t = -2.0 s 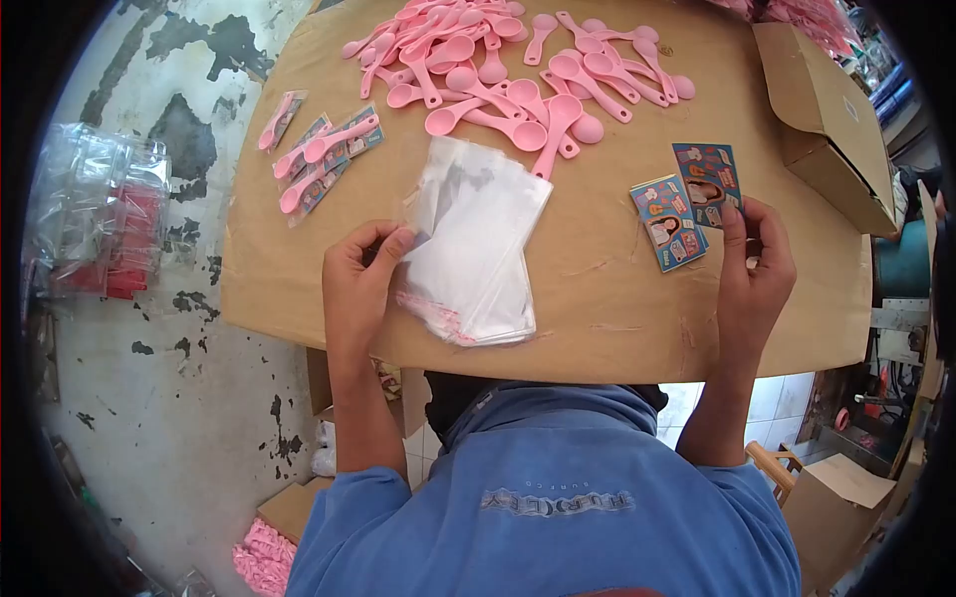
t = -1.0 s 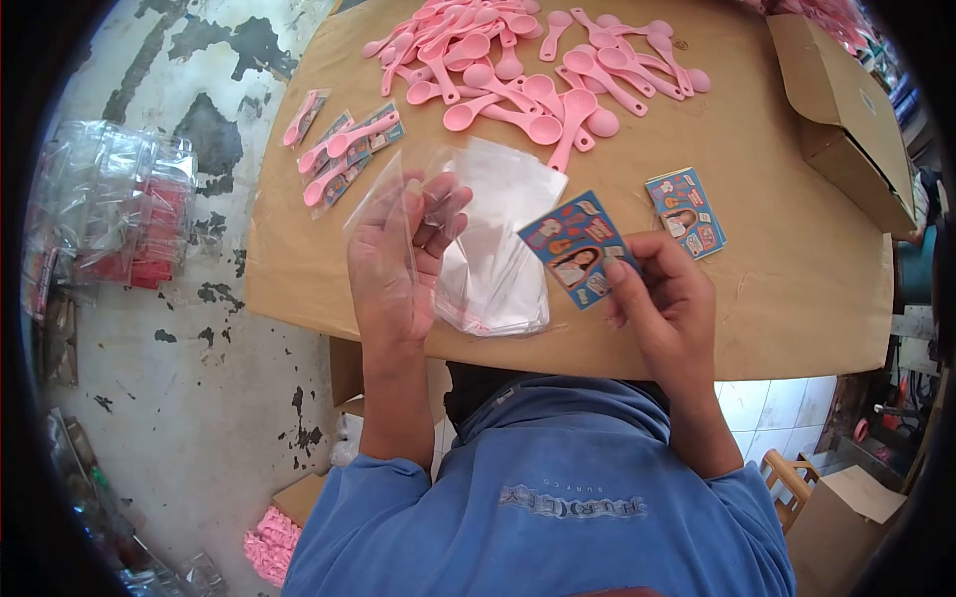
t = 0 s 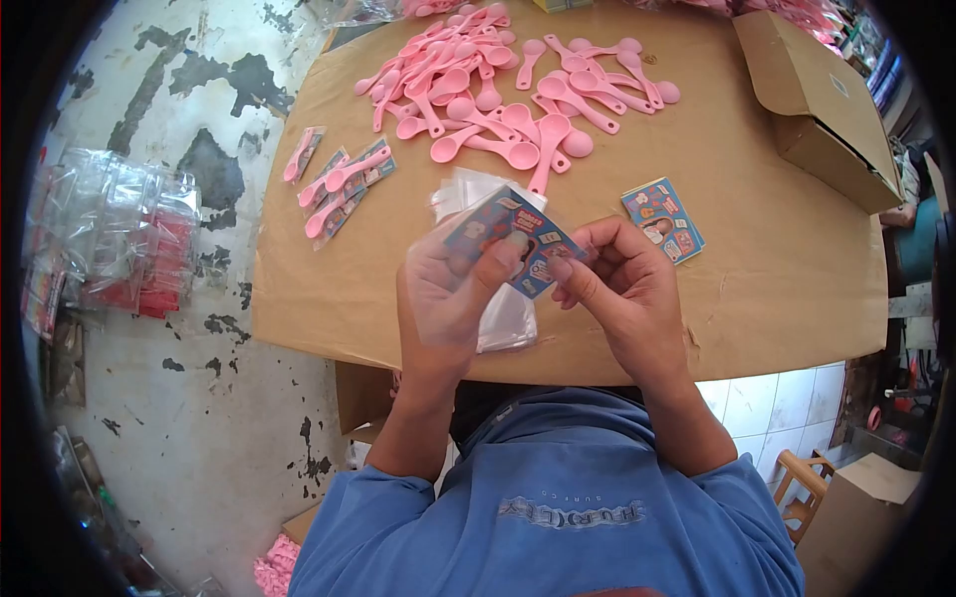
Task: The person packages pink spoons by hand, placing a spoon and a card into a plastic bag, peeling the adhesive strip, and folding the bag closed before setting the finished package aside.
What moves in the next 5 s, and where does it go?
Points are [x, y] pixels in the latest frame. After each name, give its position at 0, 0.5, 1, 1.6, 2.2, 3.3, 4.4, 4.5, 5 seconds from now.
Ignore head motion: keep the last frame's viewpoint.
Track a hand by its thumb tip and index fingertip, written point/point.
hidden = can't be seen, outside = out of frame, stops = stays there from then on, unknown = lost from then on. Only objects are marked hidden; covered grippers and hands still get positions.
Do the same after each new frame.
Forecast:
blue illustrated card: [512, 242] [564, 268] [515, 268] [411, 259] [389, 251] [526, 252] [607, 277] [593, 284] [601, 310]
clear plastic bag: [471, 266] [529, 258] [563, 286] [427, 268] [397, 254] [536, 260] [608, 260] [597, 267] [609, 296]
pink plastic spoon: [641, 78] [641, 78] [641, 78] [641, 78] [657, 89] [513, 232] [602, 287] [595, 295] [592, 320]
left hand: [511, 243]/[508, 209] [509, 220]/[497, 157] [521, 233]/[537, 184] [375, 223]/[397, 196] [354, 227]/[373, 200] [489, 208]/[533, 187] [600, 259]/[612, 210] [597, 257]/[602, 211] [603, 289]/[596, 214]
right hand: [563, 264]/[566, 249] [572, 270]/[571, 266] [563, 278]/[595, 289] [653, 156]/[663, 151] [674, 105]/[676, 93] [576, 291]/[600, 242] [626, 271]/[639, 214] [617, 279]/[633, 216] [638, 236]/[645, 208]

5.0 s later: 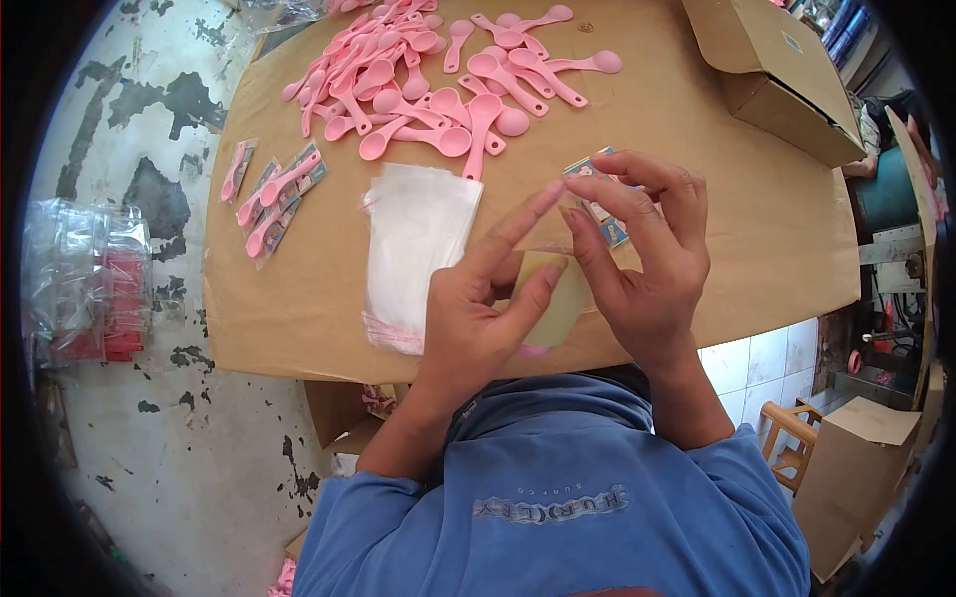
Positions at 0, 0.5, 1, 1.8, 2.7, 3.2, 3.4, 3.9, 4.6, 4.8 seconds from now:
blue illustrated card: [550, 298] [570, 311] [541, 275] [563, 297] [529, 246] [480, 229] [466, 225] [257, 199] [239, 159] [242, 171]
clear plastic bag: [556, 284] [574, 290] [541, 267] [566, 297] [535, 248] [486, 231] [471, 228] [262, 200] [239, 159] [242, 171]
pink plastic spoon: [541, 310] [543, 295] [545, 278] [575, 308] [545, 261] [508, 248] [494, 242] [282, 209] [235, 159] [239, 170]
left hand: [549, 276]/[533, 196] [570, 294]/[565, 211] [529, 248]/[533, 217] [506, 267]/[518, 254] [526, 269]/[521, 218] [476, 255]/[462, 200] [462, 248]/[450, 197] [262, 212]/[244, 184] [243, 154]/[228, 145] [248, 150]/[250, 138]
right hand: [581, 214]/[584, 184] [642, 185]/[652, 171] [651, 228]/[627, 213] [619, 251]/[601, 261] [587, 256]/[583, 229] [662, 204]/[650, 191] [694, 183]/[693, 147] [679, 192]/[698, 141] [653, 199]/[679, 144] [655, 200]/[682, 143]

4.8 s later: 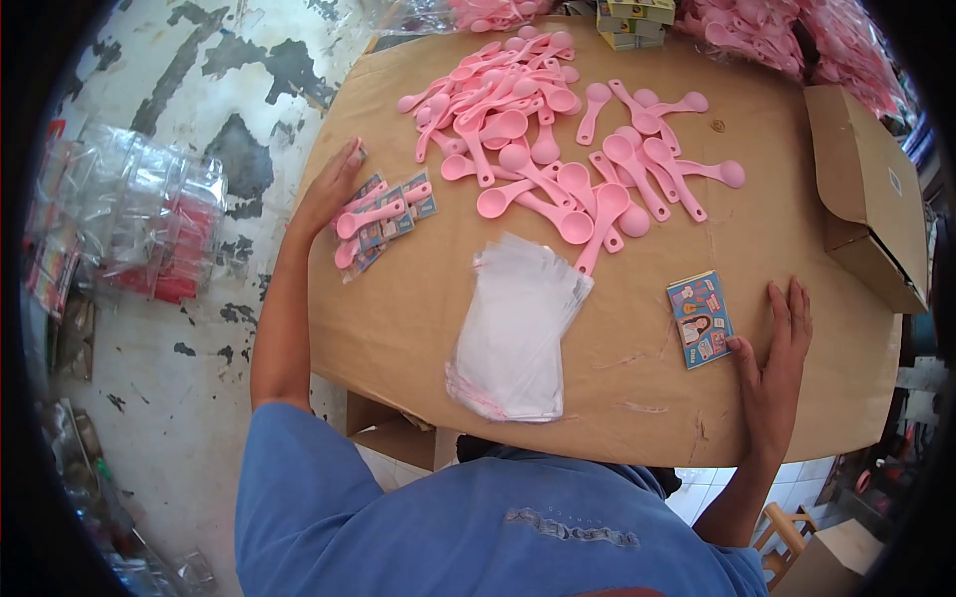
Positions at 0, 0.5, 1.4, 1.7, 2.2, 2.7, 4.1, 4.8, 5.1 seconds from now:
blue illustrated card: [344, 177] [350, 220] stops
clear plastic bag: [344, 177] [350, 220] stops
pink plastic spoon: [341, 176] [347, 219] stops
blue illustrated card: [701, 319] [701, 319] [701, 319] [701, 319] [701, 319] [701, 319] [693, 359] [653, 332] [654, 332]
clear plastic bag: hidden hidden hidden hidden [527, 332] [523, 332] [490, 312] [541, 307] [554, 342]
packaged pink spoon with card: [376, 218] [378, 256] stops
left hand: [354, 157]/[357, 141] [350, 210]/[358, 186] [323, 253]/[332, 270] [309, 268]/[339, 281] [471, 327]/[463, 329] [486, 322]/[463, 317] [464, 294]/[483, 276] [581, 293]/[584, 261] [611, 309]/[612, 275]
right hand: [739, 336]/[778, 288] [733, 330]/[775, 277] [746, 323]/[775, 280] [752, 322]/[774, 283] [817, 345]/[802, 351] [722, 356]/[749, 318] [718, 378]/[723, 355] [676, 360]/[674, 338] [683, 359]/[680, 340]

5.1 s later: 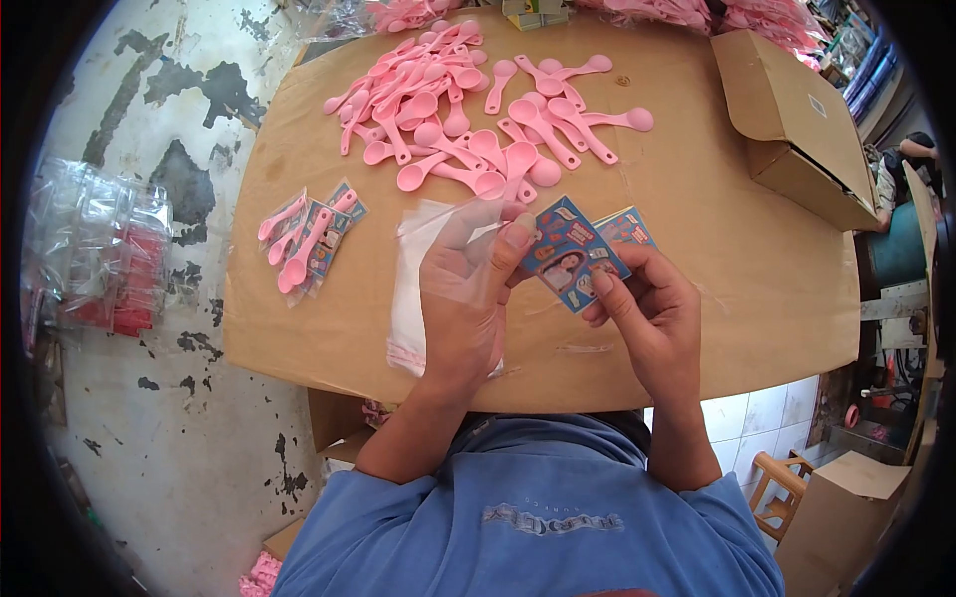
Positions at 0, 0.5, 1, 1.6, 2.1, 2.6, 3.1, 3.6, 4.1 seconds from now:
blue illustrated card: [569, 254] [552, 250] [533, 274] [504, 267] [417, 278] [410, 286] [407, 268] [439, 276] [494, 289]
clear plastic bag: [471, 276] [534, 264] [545, 282] [529, 289] [433, 291] [427, 304] [430, 281] [463, 290] [506, 301]
pink plastic spoon: [581, 127] [581, 127] [581, 127] [581, 127] [581, 127] [590, 144] [639, 294] [501, 311] [480, 280]
left hand: [514, 228]/[514, 202] [568, 264]/[565, 230] [515, 235]/[512, 175] [501, 235]/[518, 202] [376, 241]/[402, 220] [373, 255]/[398, 229] [367, 244]/[391, 220] [401, 250]/[440, 218] [461, 258]/[503, 236]
right hand: [604, 274]/[598, 258] [611, 278]/[613, 254] [575, 302]/[582, 294] [579, 314]/[606, 296] [641, 181]/[647, 170] [610, 160]/[622, 153] [651, 331]/[659, 307] [550, 356]/[549, 330] [543, 331]/[566, 285]

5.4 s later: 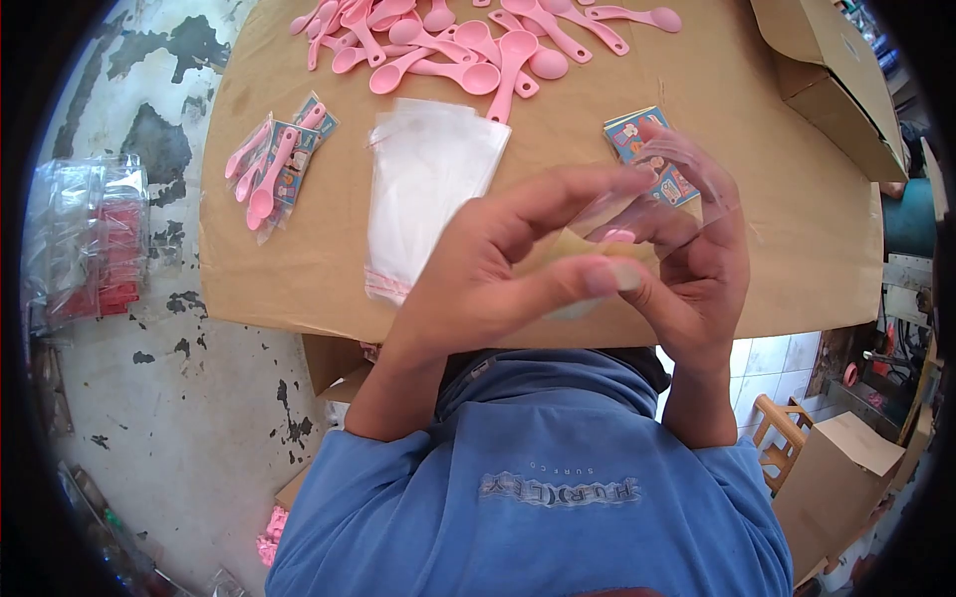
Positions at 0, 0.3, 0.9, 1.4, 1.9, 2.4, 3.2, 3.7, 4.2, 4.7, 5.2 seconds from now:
blue illustrated card: [586, 266] [588, 255] [588, 233] [570, 233] [587, 272] [600, 287] [576, 161] [624, 200] [620, 230] [418, 145] [214, 128]
clear plastic bag: [612, 231] [610, 222] [595, 207] [578, 208] [607, 245] [618, 251] [577, 144] [625, 171] [618, 225] [418, 145] [214, 128]
pink plastic spoon: [612, 246] [604, 230] [592, 208] [581, 203] [610, 248] [627, 266] [581, 116] [629, 163] [617, 188] [405, 136] [209, 132]
left hand: [614, 270]/[623, 169] [594, 218]/[620, 178] [581, 213]/[591, 163] [584, 202]/[570, 119] [611, 277]/[602, 145] [634, 299]/[642, 157] [589, 103]/[583, 55] [631, 142]/[625, 107] [571, 150]/[567, 120] [371, 163]/[364, 110] [383, 209]/[365, 211]
right hand: [609, 262]/[668, 135] [598, 246]/[664, 134] [601, 238]/[656, 138] [646, 184]/[682, 126] [679, 175]/[709, 116] [706, 175]/[717, 144] [795, 137]/[802, 119] [691, 137]/[671, 119] [698, 177]/[679, 168] [566, 166]/[570, 111] [653, 150]/[672, 122]

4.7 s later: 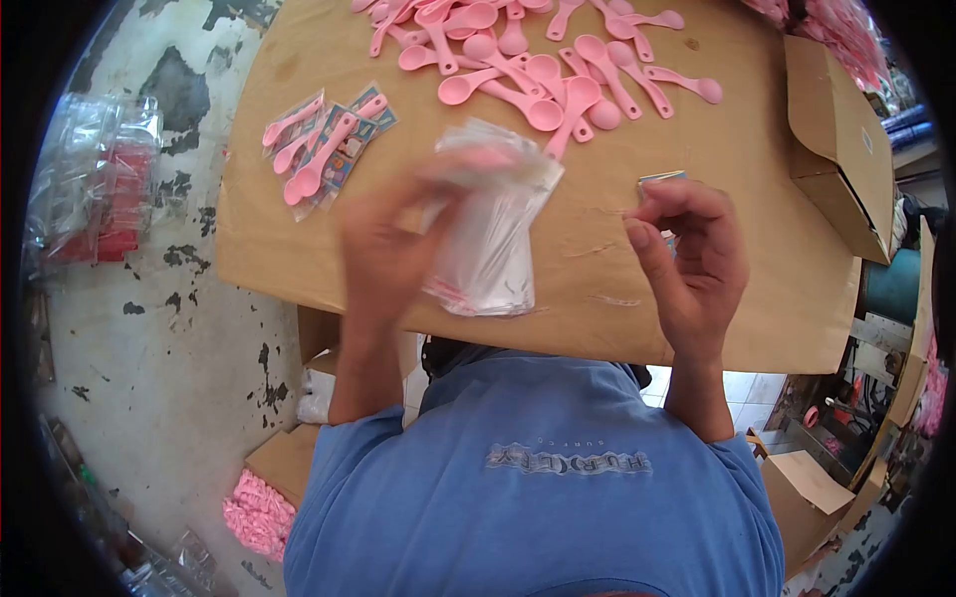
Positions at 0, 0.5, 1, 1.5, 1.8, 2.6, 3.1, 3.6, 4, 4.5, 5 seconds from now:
blue illustrated card: [485, 167] [273, 100] stops
clear plastic bag: [485, 167] [273, 100] stops
pink plastic spoon: [478, 158] [267, 103] stops
blue illustrated card: [662, 209] [671, 217] [678, 217] [692, 227] [533, 282] [477, 287] [479, 281] [515, 238] [586, 218] [575, 234] [574, 209]
clear plastic bag: hidden [480, 219] [416, 189] [443, 180] [455, 198] [417, 198] [420, 193] [364, 179] [472, 164] [503, 196] [574, 210]
left hand: [467, 192]/[473, 144] [440, 216]/[420, 213] [364, 190]/[373, 184] [427, 185]/[427, 171] [454, 199]/[456, 204] [375, 181]/[411, 183] [392, 183]/[412, 191] [343, 170]/[360, 148] [494, 159]/[505, 131] [558, 201]/[569, 173] [605, 237]/[614, 201]
right hand: [624, 235]/[639, 198] [678, 217]/[697, 197] [701, 217]/[709, 209] [717, 228]/[707, 217] [555, 280]/[549, 260] [506, 282]/[506, 265] [509, 283]/[511, 260] [549, 260]/[550, 232] [615, 233]/[610, 221] [608, 255]/[603, 234] [628, 231]/[625, 203]

